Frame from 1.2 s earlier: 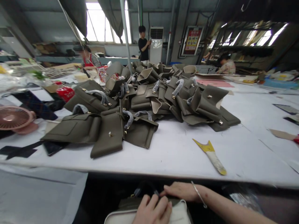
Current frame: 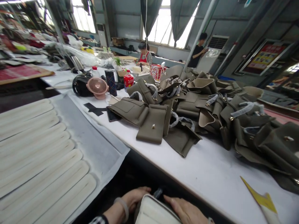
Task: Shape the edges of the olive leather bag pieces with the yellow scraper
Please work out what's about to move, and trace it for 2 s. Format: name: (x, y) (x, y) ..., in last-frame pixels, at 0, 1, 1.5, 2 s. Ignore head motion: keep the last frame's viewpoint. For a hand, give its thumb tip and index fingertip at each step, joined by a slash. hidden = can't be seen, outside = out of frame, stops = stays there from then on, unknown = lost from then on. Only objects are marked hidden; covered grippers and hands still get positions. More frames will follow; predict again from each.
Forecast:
olive leather bag with white base panel: (156, 213) (147, 212) (145, 213) (145, 214)
right hand: (171, 209)/(163, 201) (147, 197)/(143, 189) (157, 211)/(148, 192) outside/(142, 215)

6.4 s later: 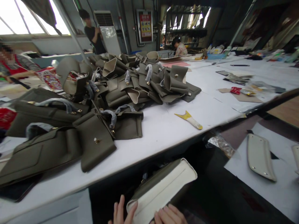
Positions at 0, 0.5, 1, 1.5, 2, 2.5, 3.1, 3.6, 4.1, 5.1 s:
olive leather bag with white base panel: hidden hidden (178, 175) (186, 170) (187, 173) (186, 176) (190, 173) hidden hidden (188, 175)

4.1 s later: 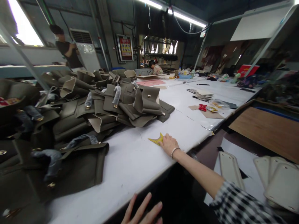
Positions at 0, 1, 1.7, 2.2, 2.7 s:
yellow scraper: (160, 142) hidden hidden outside outside
left hand: (152, 217)/(162, 212) outside/(162, 221) outside/(161, 221) outside/(163, 221) outside/(162, 219)

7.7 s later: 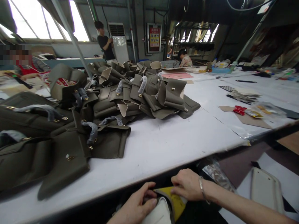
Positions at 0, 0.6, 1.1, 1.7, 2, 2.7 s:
olive leather bag with white base panel: (158, 215) (158, 211) (157, 214) outside outside outside
yellow scraper: (177, 197) (172, 195) (173, 197) (174, 215) outside (183, 202)
left hand: (157, 202)/(155, 186) (156, 201)/(161, 187) (157, 202)/(162, 198) (157, 208)/(162, 207) (157, 194)/(162, 214) (161, 205)/(167, 205)
right hand: (171, 191)/(179, 193) (159, 191)/(169, 184) (156, 190)/(166, 187) (158, 195)/(168, 199) (158, 199)/(167, 208) (185, 194)/(170, 190)

